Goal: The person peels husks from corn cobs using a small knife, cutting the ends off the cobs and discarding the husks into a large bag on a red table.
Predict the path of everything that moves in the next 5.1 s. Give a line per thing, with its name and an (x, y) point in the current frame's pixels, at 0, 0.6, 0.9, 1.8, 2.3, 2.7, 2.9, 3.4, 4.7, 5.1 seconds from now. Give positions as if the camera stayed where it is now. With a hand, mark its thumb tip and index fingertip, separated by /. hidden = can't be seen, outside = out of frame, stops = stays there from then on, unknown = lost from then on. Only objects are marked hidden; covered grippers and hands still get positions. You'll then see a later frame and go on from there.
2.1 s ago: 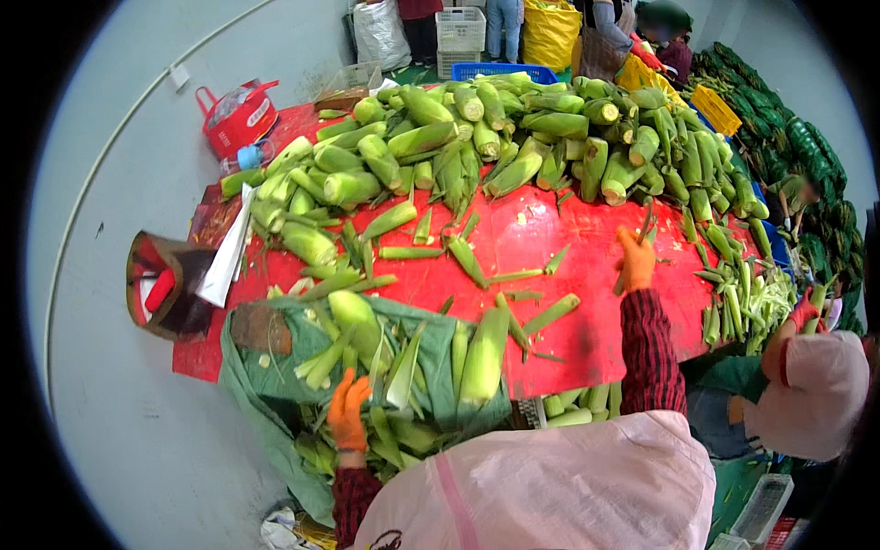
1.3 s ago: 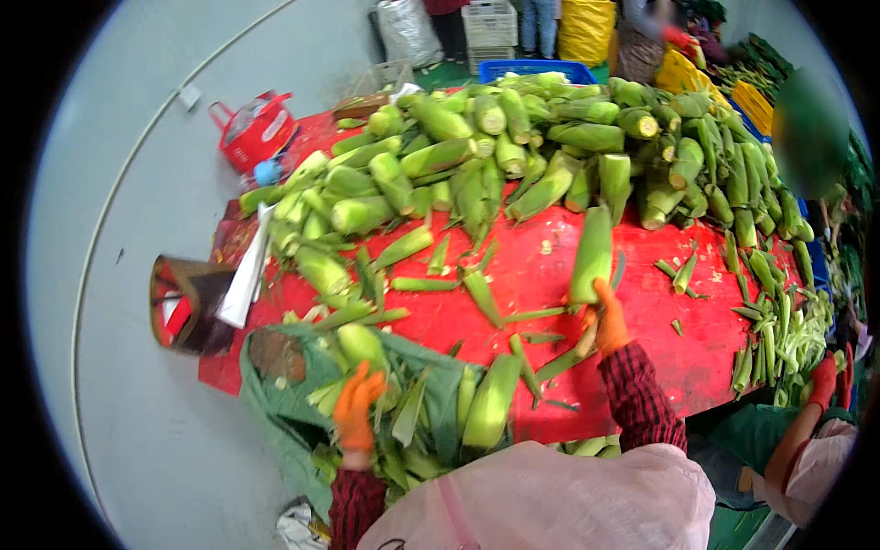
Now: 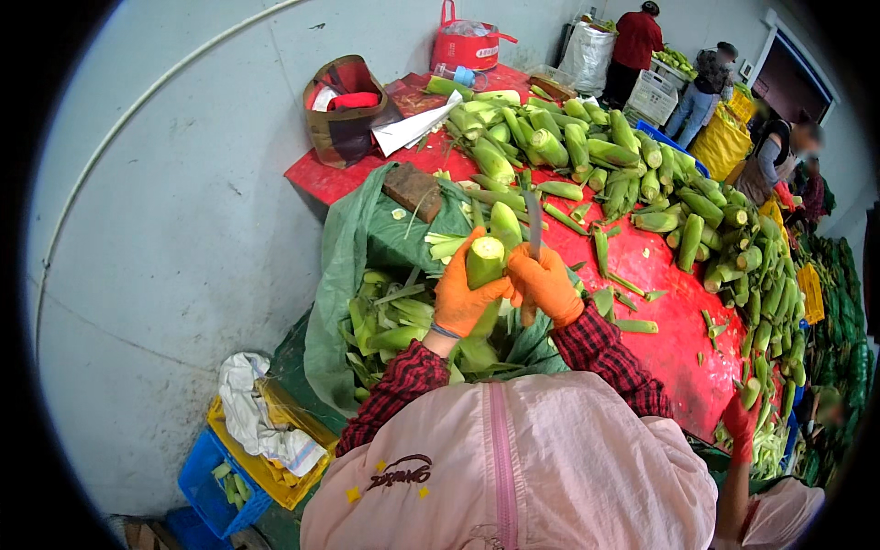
small knife with wooden handle: (533, 245) (516, 254) (519, 288) (481, 262) (458, 260) (471, 268) (486, 258) (524, 271) (663, 370) (700, 279)
green corn cob: (484, 278) (470, 287) (376, 273) (443, 280) (418, 284) (441, 291) (449, 289) (402, 267) hidden hidden
left hand: (506, 281)/(487, 235) (438, 244)/(459, 247) (336, 250)/(357, 245) (437, 256)/(440, 247) (402, 249)/(399, 243) (450, 270)/(439, 246) (443, 271)/(434, 246) (362, 259)/(373, 253) (483, 253)/(487, 244) (431, 270)/(429, 265)
right hand: (514, 257)/(509, 272) (505, 272)/(495, 281) (494, 307)/(496, 317) (461, 278)/(457, 282) (439, 279)/(445, 257) (456, 274)/(455, 277) (471, 275)/(468, 279) (502, 274)/(498, 279) (642, 361)/(630, 356) (686, 274)/(690, 279)

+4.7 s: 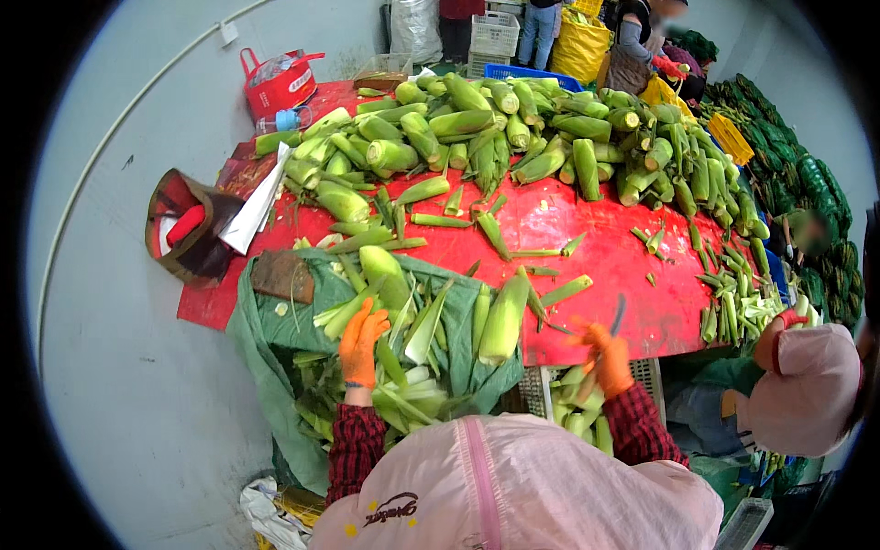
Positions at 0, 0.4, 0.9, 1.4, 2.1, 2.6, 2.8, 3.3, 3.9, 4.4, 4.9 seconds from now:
small knife with wooden handle: (612, 331) (612, 201) (572, 204) (440, 292) (384, 344) (404, 322) (334, 366) (355, 354) (373, 306) (331, 384) (343, 370)
green corn cob: (586, 169) (586, 169) (551, 182) (383, 332) (338, 408) (305, 407) (329, 415) (345, 415) (332, 420) (335, 435) (338, 416)
left hand: (366, 319)/(368, 302) (332, 358)/(329, 349) (372, 322)/(354, 302) (418, 341)/(365, 285) (346, 396)/(324, 350) (269, 390)/(281, 363) (305, 391)/(307, 358) (325, 395)/(329, 360) (308, 406)/(315, 376) (305, 419)/(309, 383) (318, 402)/(326, 378)
right hand: (585, 336)/(571, 332) (595, 204)/(601, 206) (555, 204)/(548, 217) (418, 307)/(420, 332) (371, 368)/(371, 382) (373, 354)/(387, 369) (333, 401)/(337, 379) (356, 381)/(355, 380) (364, 331)/(362, 333) (329, 414)/(336, 400) (342, 396)/(344, 391)

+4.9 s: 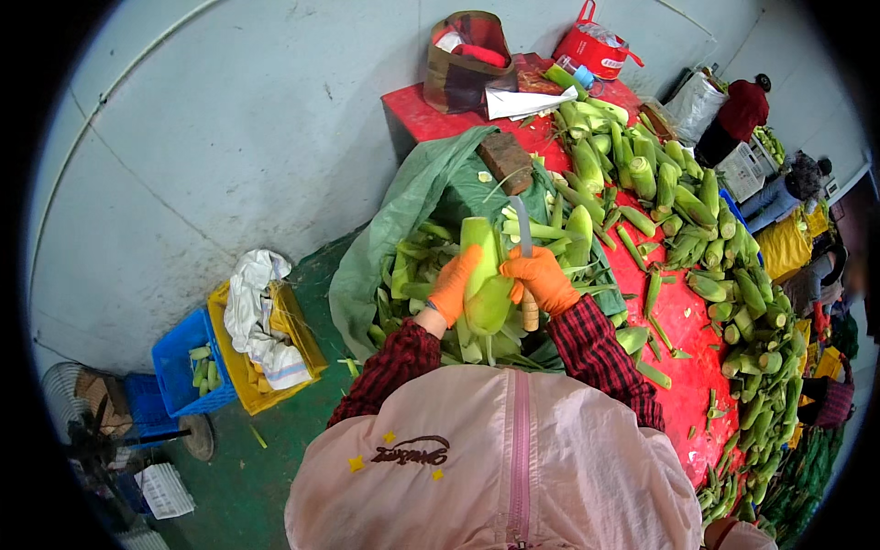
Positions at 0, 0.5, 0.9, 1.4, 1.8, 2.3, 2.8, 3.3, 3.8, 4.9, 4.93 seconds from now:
small knife with wooden handle: (525, 253) (560, 224) (530, 268) (529, 276) (544, 295) (563, 319) (606, 329) (649, 459) (700, 323) (618, 280) (613, 277)
green corn cob: (483, 275) (468, 273) (492, 236) (501, 248) (517, 275) (547, 290) (610, 299) (604, 461) hidden hidden hidden
green corn cob: (707, 289) (707, 289) (707, 289) (707, 289) (707, 289) (707, 289) (707, 289) (707, 289) (707, 289) (541, 266) (540, 267)
left hand: (475, 252)/(487, 247) (444, 244)/(475, 225) (474, 224)/(481, 225) (486, 251)/(494, 242) (495, 268)/(503, 255) (511, 286)/(526, 272) (443, 248)/(452, 235) (427, 245)/(419, 229) (424, 250)/(418, 240) (581, 286)/(581, 227) (577, 288)/(574, 229)
right hand: (504, 267)/(504, 266) (538, 238)/(544, 238) (501, 282)/(523, 241) (511, 298)/(543, 239) (513, 279)/(539, 239) (557, 290)/(549, 294) (645, 300)/(627, 279) (642, 441)/(635, 441) (705, 305)/(691, 311) (605, 265)/(589, 283) (592, 269)/(584, 288)

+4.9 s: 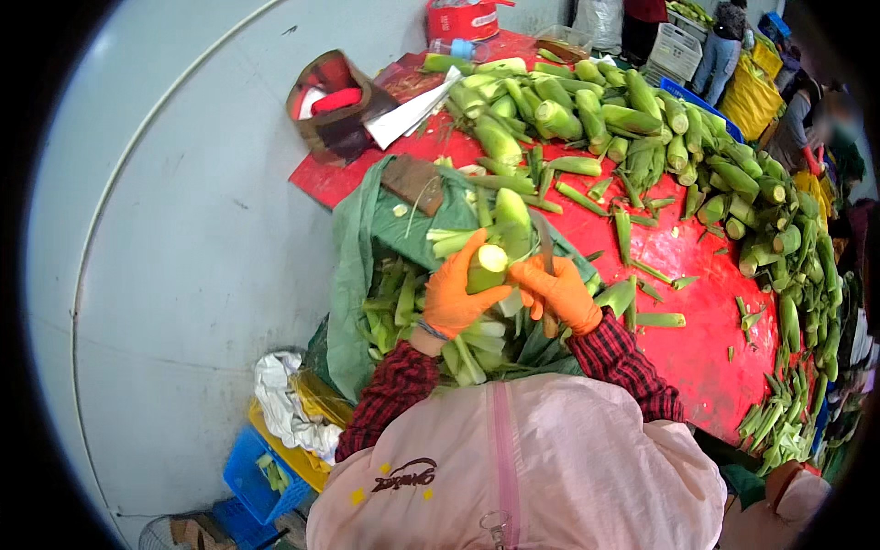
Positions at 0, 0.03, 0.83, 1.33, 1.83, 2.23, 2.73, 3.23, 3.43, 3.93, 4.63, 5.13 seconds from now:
small knife with wooden handle: (547, 268) (538, 269) (485, 286) (483, 285) (465, 288) (466, 290) (450, 276) (470, 294) (521, 266) (430, 287) (458, 282) (479, 268)
green corn cob: (487, 271) (487, 273) (467, 312) (468, 310) (470, 304) (403, 300) (441, 305) (422, 286) (375, 301) (428, 309) (431, 295) (380, 298)
left hand: (510, 292)/(484, 231) (507, 296)/(479, 236) (454, 317)/(444, 274) (451, 303)/(442, 266) (413, 261)/(445, 259) (342, 274)/(373, 263) (409, 286)/(421, 270) (385, 272)/(408, 267) (322, 287)/(347, 275) (389, 293)/(405, 270) (408, 298)/(406, 274) (324, 309)/(346, 279)
right hand: (522, 262)/(518, 284) (508, 273)/(512, 294) (462, 294)/(462, 312) (459, 295)/(463, 307) (448, 303)/(447, 312) (440, 302)/(455, 310) (435, 291)/(436, 292) (453, 301)/(450, 307) (495, 267)/(492, 274) (411, 313)/(422, 306) (442, 294)/(442, 299) (455, 274)/(459, 278)

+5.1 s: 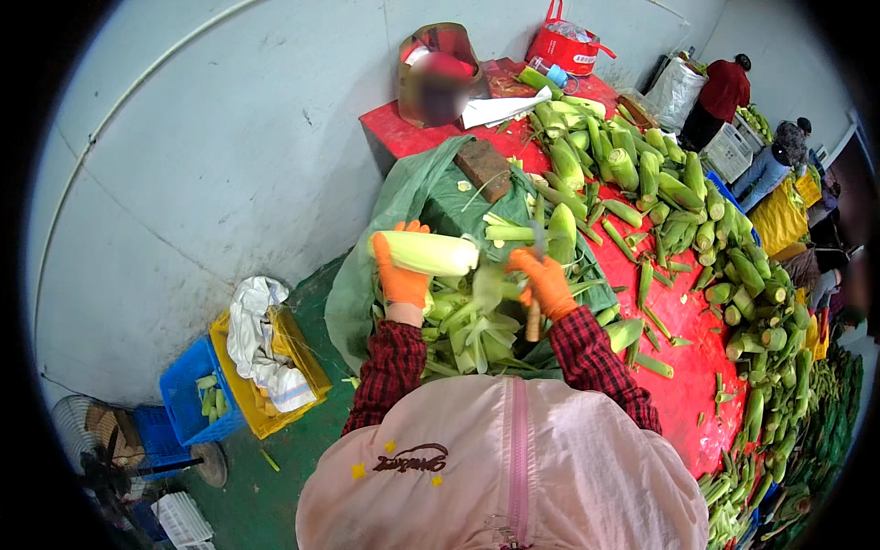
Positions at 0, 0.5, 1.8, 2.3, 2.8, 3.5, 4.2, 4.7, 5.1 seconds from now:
small knife with wooden handle: (538, 257) (537, 276) (530, 303) (631, 286) (684, 276) (669, 268) (634, 253) (552, 245) (543, 240)
green corn cob: (425, 253) (502, 283) (509, 304) (601, 467) hidden hidden hidden hidden hidden
leafy green corn cob: (678, 231) (678, 231) (678, 231) (678, 231) (678, 231) (676, 239) (629, 217) (506, 253) (482, 257)
left hand: (376, 237)/(404, 221) (505, 309)/(499, 236) (504, 267)/(518, 260) (516, 277)/(528, 285) (461, 277)/(465, 281) (493, 281)/(492, 284) (531, 263)/(523, 232) (512, 286)/(501, 236) (489, 270)/(481, 222)
right hand: (518, 253)/(513, 260) (509, 271)/(512, 277) (503, 326)/(503, 305) (618, 468)/(599, 462) (678, 272)/(676, 268) (666, 245)/(659, 261) (634, 236)/(611, 243) (536, 239)/(522, 252) (530, 219)/(510, 233)

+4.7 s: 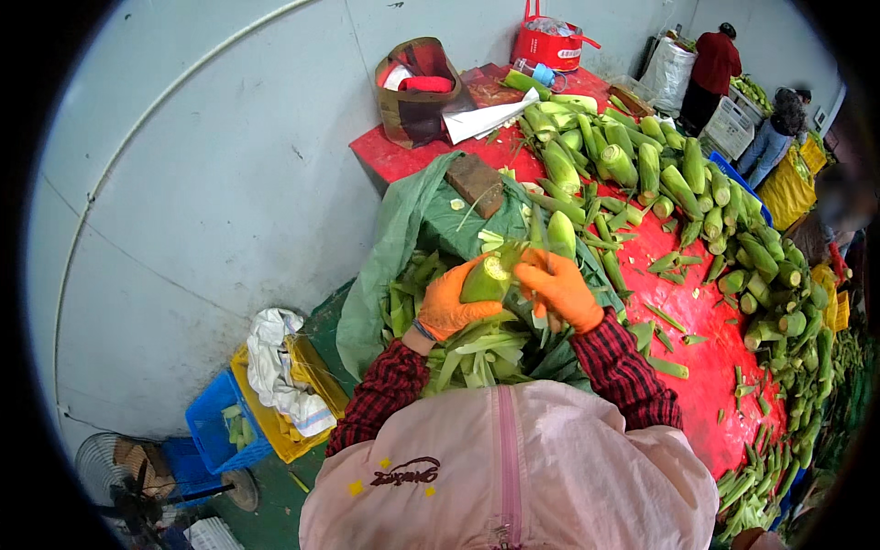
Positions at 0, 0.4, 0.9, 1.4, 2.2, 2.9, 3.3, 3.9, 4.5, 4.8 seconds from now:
small knife with wooden handle: (539, 264) (530, 259) (568, 299) (468, 267) (510, 285) (502, 278) (498, 273) (511, 275) (541, 263) (546, 269)
leafy green corn cob: (487, 282) (463, 288) (415, 289) (447, 321) (454, 306) (444, 302) (470, 300) (468, 317) (447, 315) (408, 308)
left hand: (501, 311)/(488, 258) (475, 298)/(465, 247) (371, 269)/(399, 247) (426, 277)/(445, 245) (459, 284)/(460, 263) (445, 262)/(472, 267) (495, 316)/(469, 269) (491, 320)/(483, 269) (465, 306)/(451, 262) (381, 289)/(412, 246)
right hand: (519, 261)/(509, 274) (514, 239)/(496, 256) (572, 272)/(546, 293) (454, 301)/(462, 278) (495, 290)/(492, 292) (455, 332)/(467, 321) (469, 290)/(481, 282) (492, 289)/(495, 293) (521, 264)/(523, 276) (521, 270)/(528, 283)

